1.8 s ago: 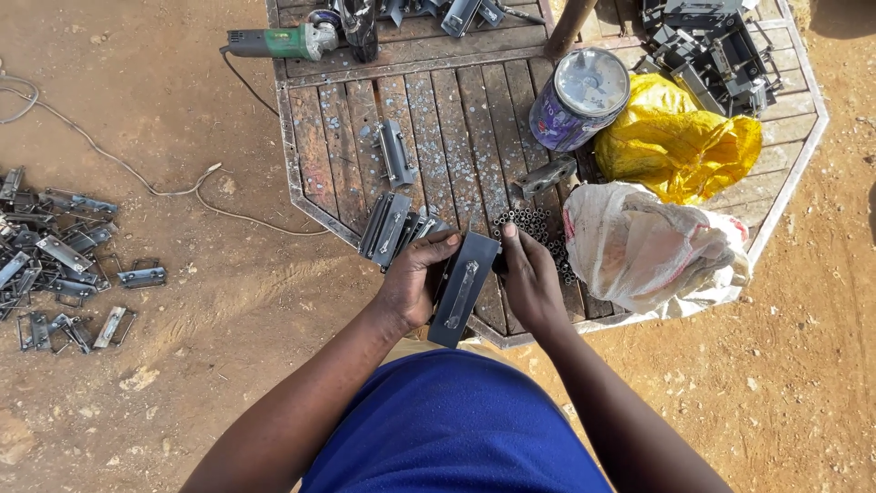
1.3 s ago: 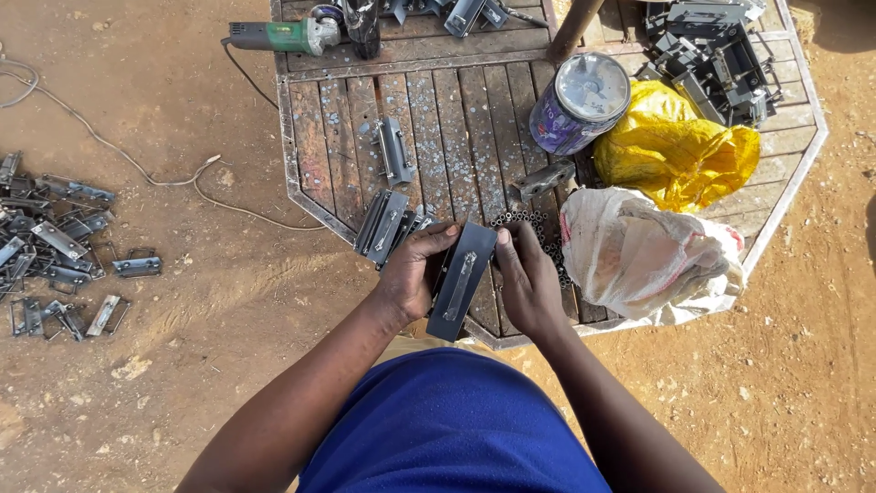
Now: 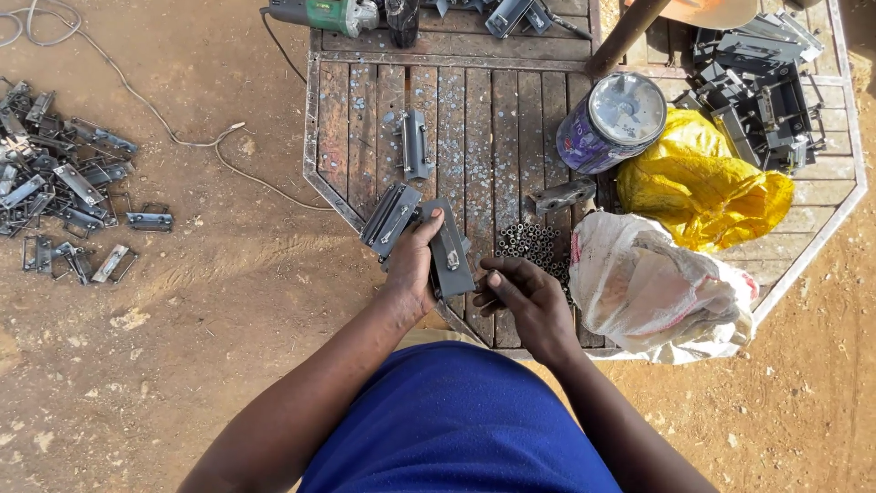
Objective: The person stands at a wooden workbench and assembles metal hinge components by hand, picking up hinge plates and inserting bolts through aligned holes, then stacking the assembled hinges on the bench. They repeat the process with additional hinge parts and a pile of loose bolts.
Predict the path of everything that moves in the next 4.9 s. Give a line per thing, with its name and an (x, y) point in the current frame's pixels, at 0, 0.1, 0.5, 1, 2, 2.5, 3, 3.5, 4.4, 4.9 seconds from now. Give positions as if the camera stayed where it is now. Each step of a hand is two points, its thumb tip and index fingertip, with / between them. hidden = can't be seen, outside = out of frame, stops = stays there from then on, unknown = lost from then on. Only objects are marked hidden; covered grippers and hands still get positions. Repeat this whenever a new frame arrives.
dark gray metal hinge bracket with U-bolt: (448, 249) (449, 248) (451, 247) (459, 252) (459, 268) (463, 286) (457, 298) (448, 300) (426, 225) (410, 211)
left hand: (449, 209)/(447, 218) (451, 208)/(448, 217) (451, 212)/(451, 217) (462, 208)/(459, 216) (461, 231)/(458, 240) (462, 251)/(460, 262) (451, 271)/(451, 277) (445, 267)/(447, 269) (430, 246)/(415, 210) (443, 193)/(412, 176)
right hand: (491, 280)/(484, 263) (484, 284)/(478, 266) (481, 293)/(470, 280) (488, 268)/(486, 324) (496, 306)/(488, 320) (502, 321)/(504, 334) (492, 321)/(499, 348) (495, 322)/(488, 347) (441, 298)/(443, 291) (427, 267)/(430, 268)

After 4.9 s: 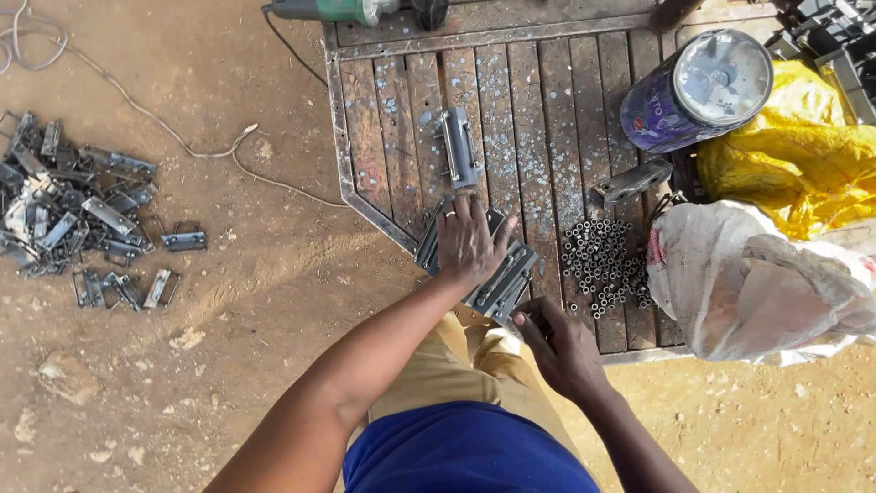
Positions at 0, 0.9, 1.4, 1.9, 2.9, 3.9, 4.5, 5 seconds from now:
dark gray metal hinge bracket with U-bolt: (458, 148) (461, 134) (499, 245) (525, 316) (549, 342) (548, 317) (559, 314) (563, 327)
left hand: (517, 219)/(473, 197) (490, 132)/(438, 114) (529, 244)/(505, 214) (553, 312)/(543, 285) (575, 303)/(572, 299) (571, 284)/(567, 283) (595, 289)/(587, 288) (607, 298)/(604, 288)
right hand: (518, 320)/(518, 317) (593, 330)/(603, 338) (600, 298)/(620, 303) (604, 297)/(619, 301) (638, 317)/(630, 302) (614, 296)/(605, 285) (643, 282)/(605, 329) (610, 315)/(615, 298)

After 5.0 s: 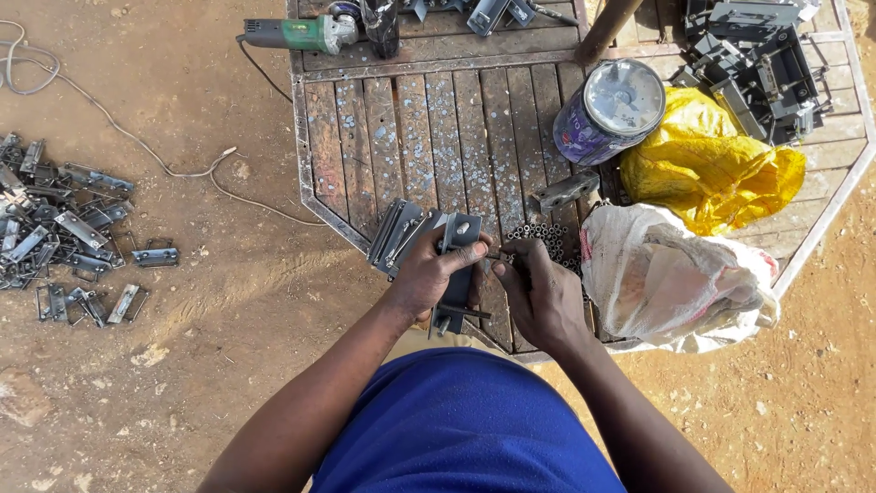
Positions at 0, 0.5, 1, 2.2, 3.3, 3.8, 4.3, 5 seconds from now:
dark gray metal hinge bracket with U-bolt: (456, 273) (452, 283) (452, 299) (466, 316) (457, 303) (454, 296) (466, 294) (469, 286)
left hand: (488, 244)/(490, 240) (483, 254)/(490, 242) (477, 262)/(483, 253) (475, 276)/(471, 264) (456, 260)/(450, 252) (463, 262)/(462, 259) (474, 253)/(471, 247) (477, 245)/(472, 234)
right hand: (500, 267)/(506, 253) (501, 244)/(505, 293) (484, 276)/(493, 271) (534, 306)/(518, 284) (504, 324)/(498, 308) (500, 324)/(494, 309) (515, 287)/(524, 334) (512, 316)/(510, 306)

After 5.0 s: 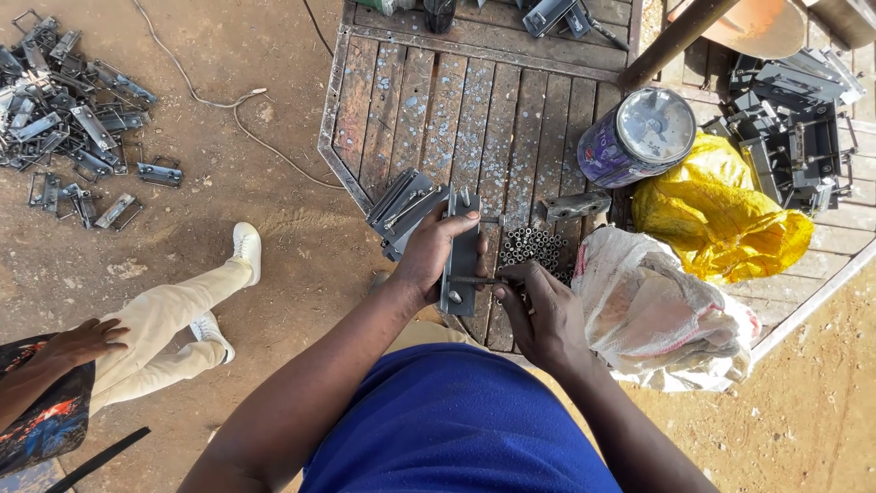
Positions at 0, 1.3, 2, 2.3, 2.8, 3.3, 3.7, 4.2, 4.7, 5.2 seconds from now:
dark gray metal hinge bracket with U-bolt: (461, 253) (464, 276) (469, 293) (466, 304) (435, 324) (417, 311) (409, 288) (408, 255) (379, 250) (381, 237)
small steel hex nut: (500, 282) (501, 304) (506, 321) (505, 329) (471, 337) (452, 329) (440, 316) hidden hidden hidden
left hand: (480, 214)/(477, 206) (481, 235)/(480, 229) (484, 255)/(485, 247) (488, 259)/(499, 273) (444, 271)/(449, 279) (429, 263)/(430, 273) (412, 235)/(426, 243) (385, 210)/(401, 205) (365, 204)/(374, 204) (371, 191)/(383, 199)
right hand: (496, 288)/(496, 279) (514, 297)/(501, 325) (515, 304)/(512, 340) (539, 292)/(519, 317) (516, 317)/(528, 311) (510, 308)/(522, 308) (528, 304)/(532, 299) (525, 254)/(520, 258) (483, 216)/(487, 218) (451, 186)/(453, 178)

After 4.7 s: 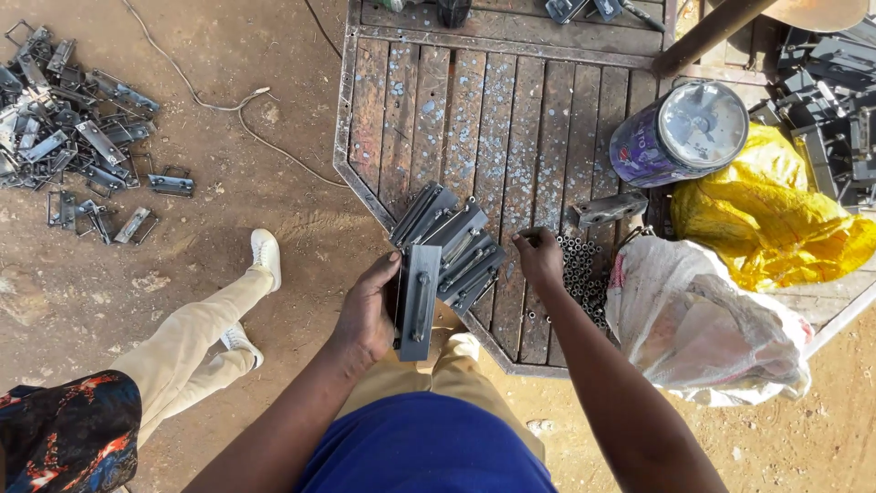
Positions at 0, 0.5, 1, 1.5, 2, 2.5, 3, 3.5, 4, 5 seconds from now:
dark gray metal hinge bracket with U-bolt: (418, 303) (419, 290) (431, 287) (456, 311) (481, 327) (503, 332) (513, 336) (518, 338) (522, 333) (541, 329)
left hand: (400, 256)/(409, 252) (405, 241)/(417, 245) (417, 227)/(421, 243) (457, 247)/(468, 251) (488, 263)/(495, 270) (506, 259)/(516, 268) (522, 267)/(534, 275) (520, 273)/(527, 284) (518, 270)/(527, 272) (521, 274)/(525, 274)
right hand: (516, 237)/(519, 238) (479, 202)/(480, 193) (503, 201)/(504, 194) (493, 280)/(500, 263) (538, 298)/(538, 286) (564, 304)/(569, 293) (560, 306)/(566, 292) (587, 279)/(562, 327) (601, 297)/(579, 299) (610, 316)/(612, 283)

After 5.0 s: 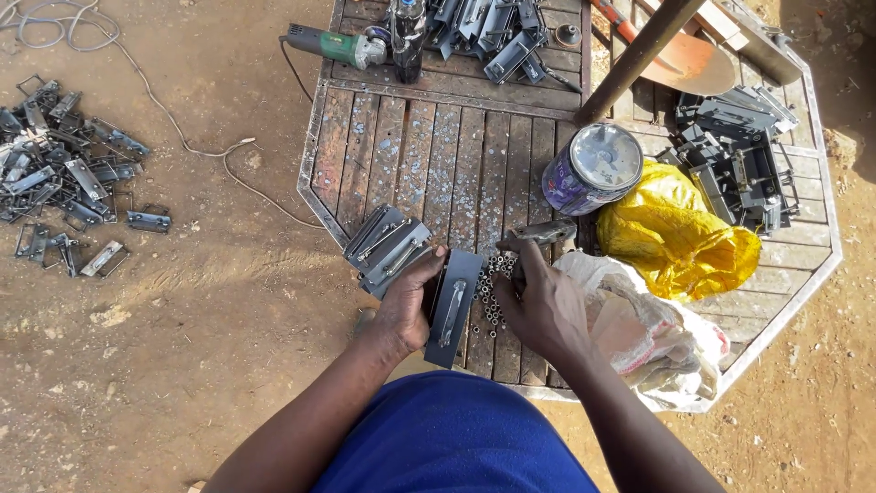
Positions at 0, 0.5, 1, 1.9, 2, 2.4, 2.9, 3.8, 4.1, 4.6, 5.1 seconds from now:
dark gray metal hinge bracket with U-bolt: (453, 308) (459, 293) (458, 296) (396, 284) (395, 287) (388, 282) (381, 276) (343, 279) (335, 281) (341, 282) (375, 290)
left hand: (434, 257)/(440, 260) (451, 246)/(437, 254) (458, 263)/(449, 260) (396, 253)/(399, 250) (396, 252)/(398, 246) (389, 249)/(394, 242) (384, 250)/(389, 244) (351, 249)/(357, 249) (339, 251)/(345, 250) (346, 251)/(349, 253) (378, 255)/(384, 260)
right hand: (501, 282)/(501, 253) (504, 337)/(495, 316) (494, 334)/(489, 322) (405, 325)/(399, 345) (404, 318)/(400, 353) (395, 338)/(393, 325) (378, 338)/(378, 329) (349, 315)/(345, 349) (329, 334)/(330, 332) (354, 313)/(343, 358) (394, 316)/(381, 340)

